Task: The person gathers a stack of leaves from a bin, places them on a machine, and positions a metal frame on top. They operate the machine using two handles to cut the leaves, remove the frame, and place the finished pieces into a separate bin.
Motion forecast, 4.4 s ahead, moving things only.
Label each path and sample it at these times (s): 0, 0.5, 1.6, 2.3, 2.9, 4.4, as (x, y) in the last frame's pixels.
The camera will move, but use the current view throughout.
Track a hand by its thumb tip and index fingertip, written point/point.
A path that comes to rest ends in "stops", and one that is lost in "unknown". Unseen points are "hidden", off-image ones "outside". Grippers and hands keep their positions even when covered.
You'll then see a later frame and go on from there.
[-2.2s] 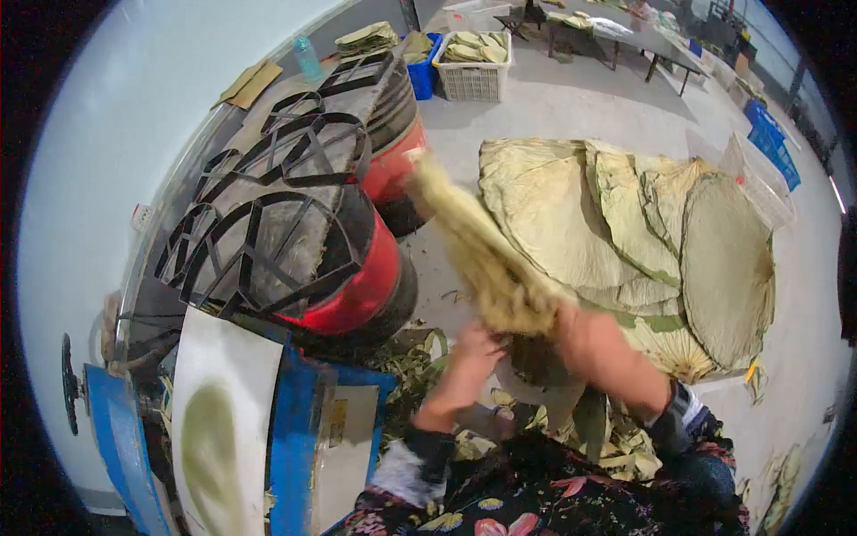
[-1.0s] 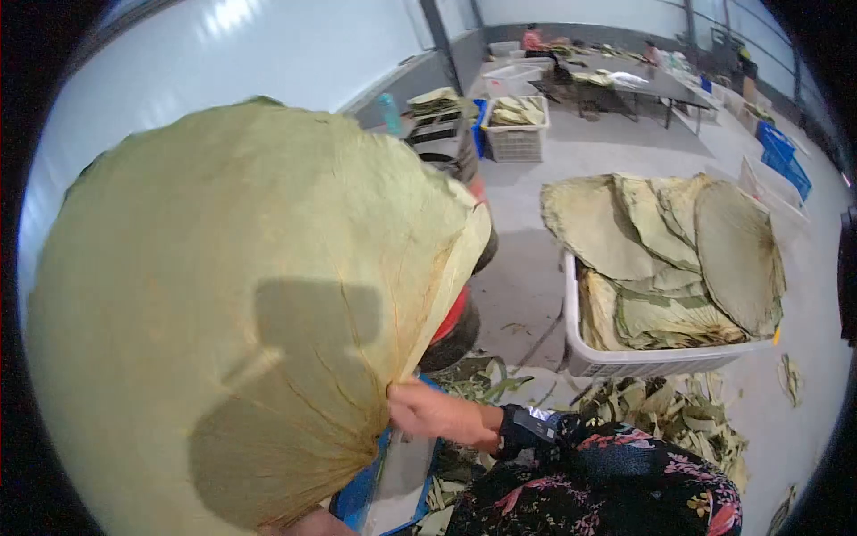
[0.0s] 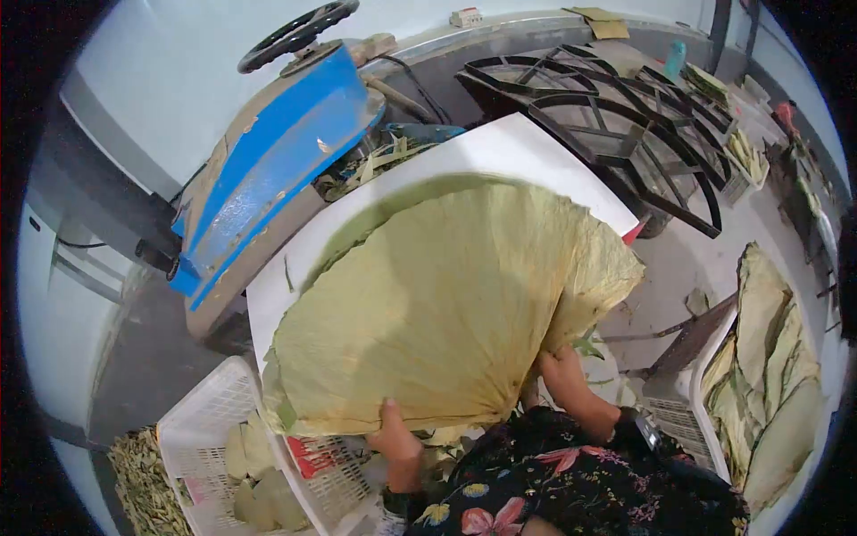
stack of large dried leaves: (445, 308) (402, 296) (441, 214) (444, 153) (441, 159) (439, 170)
left hand: (389, 398)/(372, 395) (392, 400)/(374, 386) (308, 399)/(276, 348) (353, 319)/(320, 310) (348, 325)/(328, 315) (333, 327)/(307, 317)
right hand: (531, 353)/(528, 341) (537, 318)/(524, 297) (592, 162)/(575, 148) (592, 167)/(568, 146) (566, 155)/(549, 140) (543, 177)/(524, 161)

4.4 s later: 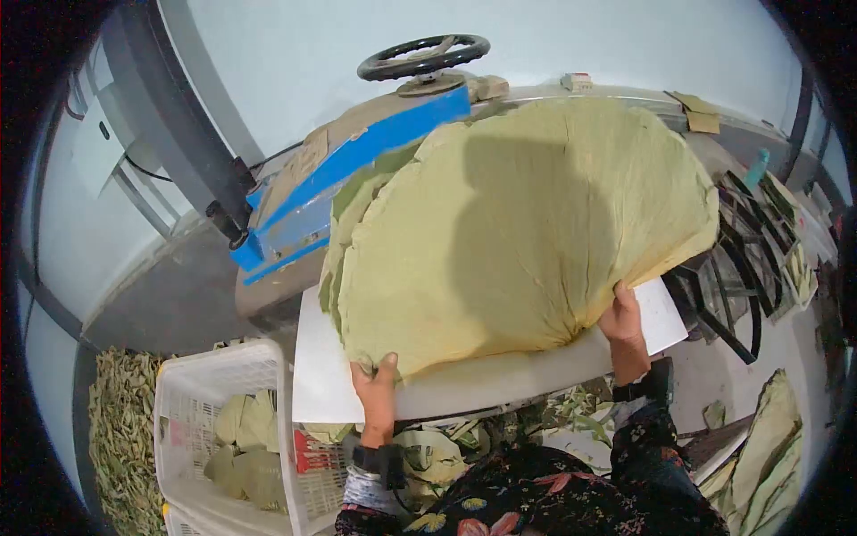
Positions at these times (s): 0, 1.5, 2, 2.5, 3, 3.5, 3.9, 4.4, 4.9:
stack of large dried leaves: (520, 230) (506, 309) (498, 310) (487, 314) stops
black fan-shaped metal cutting frame: (716, 288) (716, 288) (716, 288) (693, 260) (678, 256) (480, 302) (477, 299) (492, 282) (495, 282)
left hand: (387, 356)/(364, 338) (368, 329)/(347, 307) (501, 399)/(492, 361) (504, 396)/(494, 363) (502, 397)/(493, 360) (496, 399)/(489, 364) stops
right hand: (621, 279)/(608, 256) (577, 323)/(581, 311) (585, 323)/(593, 310) (707, 270)/(717, 257) (705, 275)/(707, 269) (530, 282)/(533, 271) (506, 288)/(511, 279) stops

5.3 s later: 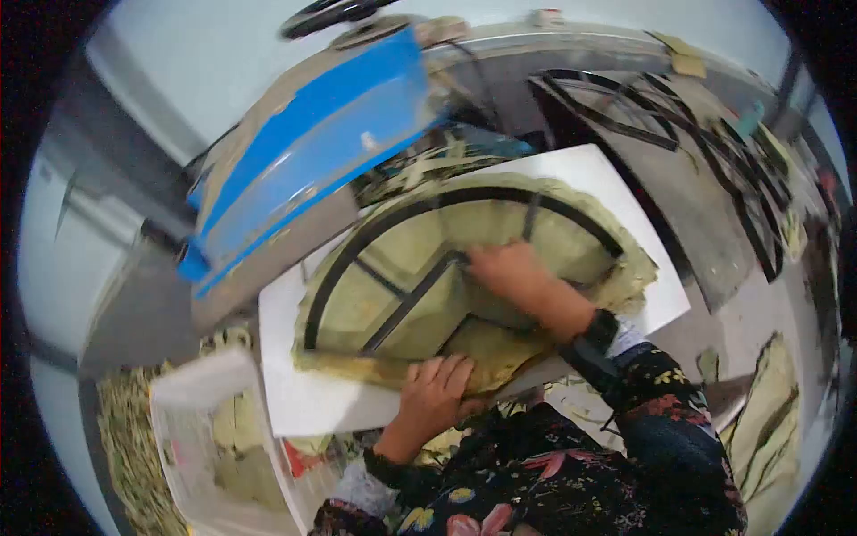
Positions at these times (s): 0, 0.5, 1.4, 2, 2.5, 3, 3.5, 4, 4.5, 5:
stack of large dried leaves: (466, 281) (466, 281) (465, 267) (460, 267) (453, 261) (453, 268) (465, 275) stops
black fan-shaped metal cutting frame: (458, 268) (432, 279) (432, 279) (432, 279) (432, 279) (432, 279) (447, 266) (460, 264) (465, 261) (472, 262)
left hand: (476, 398)/(464, 357) (436, 425)/(429, 410) (460, 423)/(454, 402) (464, 417)/(463, 389) (450, 414)/(441, 390) (455, 407)/(452, 388) (485, 372)/(474, 335) (505, 349)/(509, 325) (528, 353)/(529, 325) (530, 328)/(532, 317)
right hand: (482, 273)/(479, 258) (458, 382)/(452, 365) (502, 399)/(465, 355) (498, 391)/(474, 353) (501, 357)/(493, 320) (495, 363)/(487, 333) (499, 389)/(483, 362) (548, 394)/(549, 375) (538, 385)/(546, 354) (551, 374)/(559, 347)

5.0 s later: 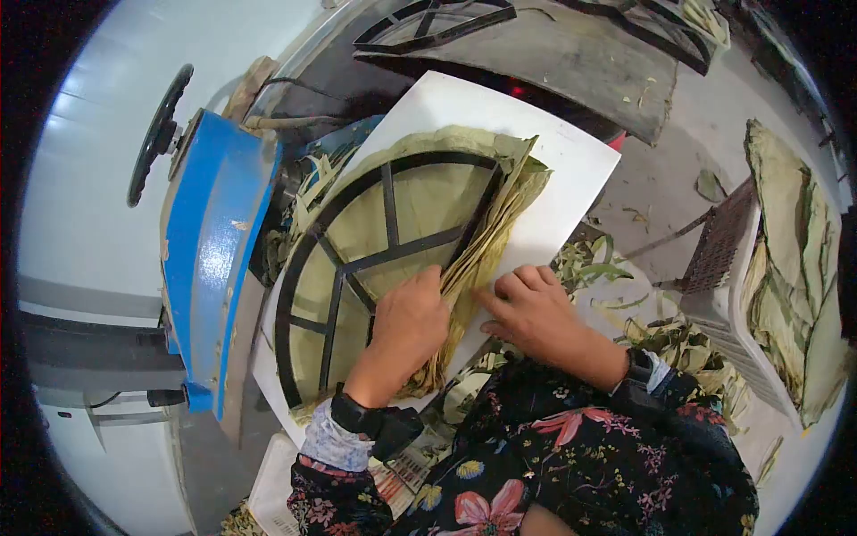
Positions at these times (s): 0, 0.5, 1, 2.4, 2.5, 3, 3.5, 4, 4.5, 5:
black fan-shaped metal cutting frame: (364, 265) (361, 262) (332, 289) (364, 257) (363, 256) (365, 253) (328, 284) (410, 233) stops
blue press swing arm with two handles: (214, 261) (214, 261) (214, 261) (214, 261) (214, 261) (214, 261) (214, 261) (237, 261) (234, 258) (264, 312)
left hand: (436, 297)/(435, 285) (439, 291)/(435, 279) (208, 373)/(195, 364) (477, 256)/(448, 202) (477, 248)/(451, 200) (473, 240)/(466, 226) (411, 294)/(401, 248) (147, 399)/(145, 407) (143, 402)/(155, 395) (189, 459)/(190, 443)
right hand: (497, 324)/(484, 295) (499, 317)/(482, 294) (436, 398)/(397, 382) (518, 257)/(506, 219) (513, 256)/(501, 219) (505, 255)/(503, 221) (514, 261)/(509, 239) (446, 389)/(421, 375) (449, 389)/(425, 372) (448, 389)/(419, 376)

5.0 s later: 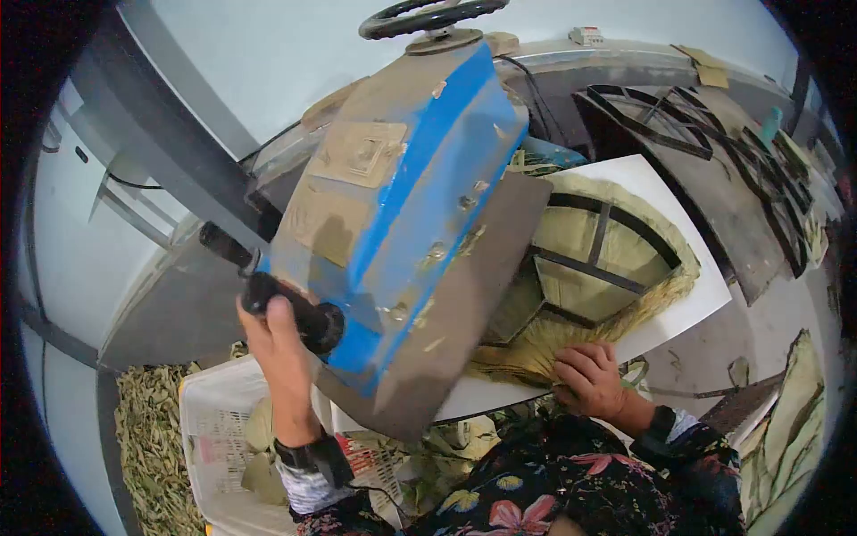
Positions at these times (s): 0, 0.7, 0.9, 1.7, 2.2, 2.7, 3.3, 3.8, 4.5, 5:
blue press swing arm with two handles: (395, 228) (446, 227) (445, 228) (443, 238) (483, 229) (535, 210) (558, 204) (531, 213) (387, 212) (371, 157)
left hand: (271, 295)/(272, 279) (224, 268)/(242, 260) (232, 274)/(246, 265) (254, 290)/(265, 278) (293, 310)/(326, 275) (570, 290)/(554, 253) (631, 278)/(625, 246) (522, 309)/(526, 283) (382, 335)/(304, 312) (550, 384)/(541, 335)
right hand: (561, 389)/(558, 364) (490, 292)/(464, 315) (489, 301)/(469, 320) (489, 320)/(472, 330) (690, 230)/(641, 253) (739, 167)/(725, 191) (731, 163)/(723, 184) (748, 171)/(715, 193) (642, 220)/(662, 207) (645, 223)/(647, 216)

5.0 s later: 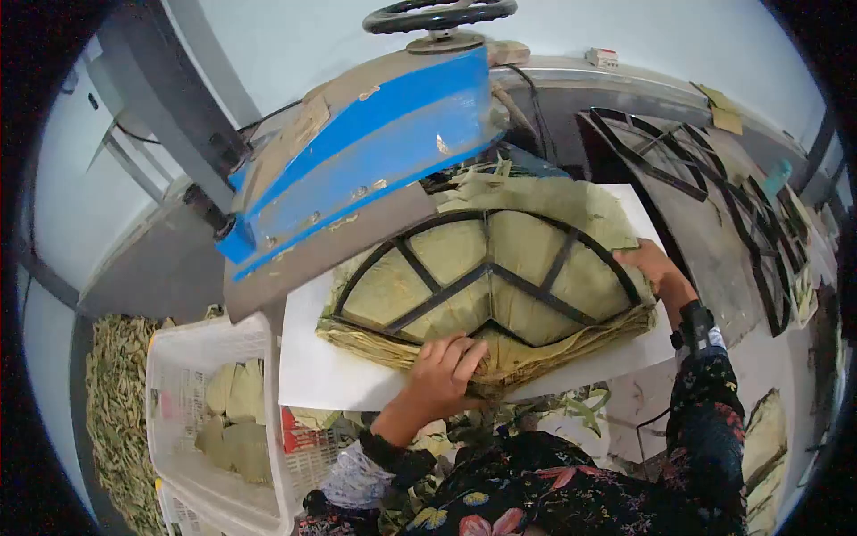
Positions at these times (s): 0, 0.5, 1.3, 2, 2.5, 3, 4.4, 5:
stack of large dried leaves: (489, 281) (489, 281) (489, 281) (489, 281) (489, 281) (489, 281) (527, 322) (411, 344)
black fan-shaped metal cutting frame: (487, 275) (487, 275) (500, 274) (583, 269) (709, 259) (714, 270) (704, 308) (704, 308)
bunch of leaf edge trimmings: (516, 359) (381, 390) hidden hidden hidden hidden hidden hidden
left hand: (484, 396)/(481, 347) (390, 481)/(357, 456) (450, 301)/(472, 277) (578, 454)/(606, 428) (562, 387)/(572, 350) (575, 374)/(584, 344) (502, 372)/(488, 344) (408, 422)/(402, 413)
right hand: (616, 253)/(622, 246) (505, 452)/(474, 444) (518, 292)/(522, 279) (614, 296)/(625, 279) (733, 283)/(739, 278) (733, 277)/(740, 264) (641, 272)/(609, 237) (400, 284)/(401, 258)

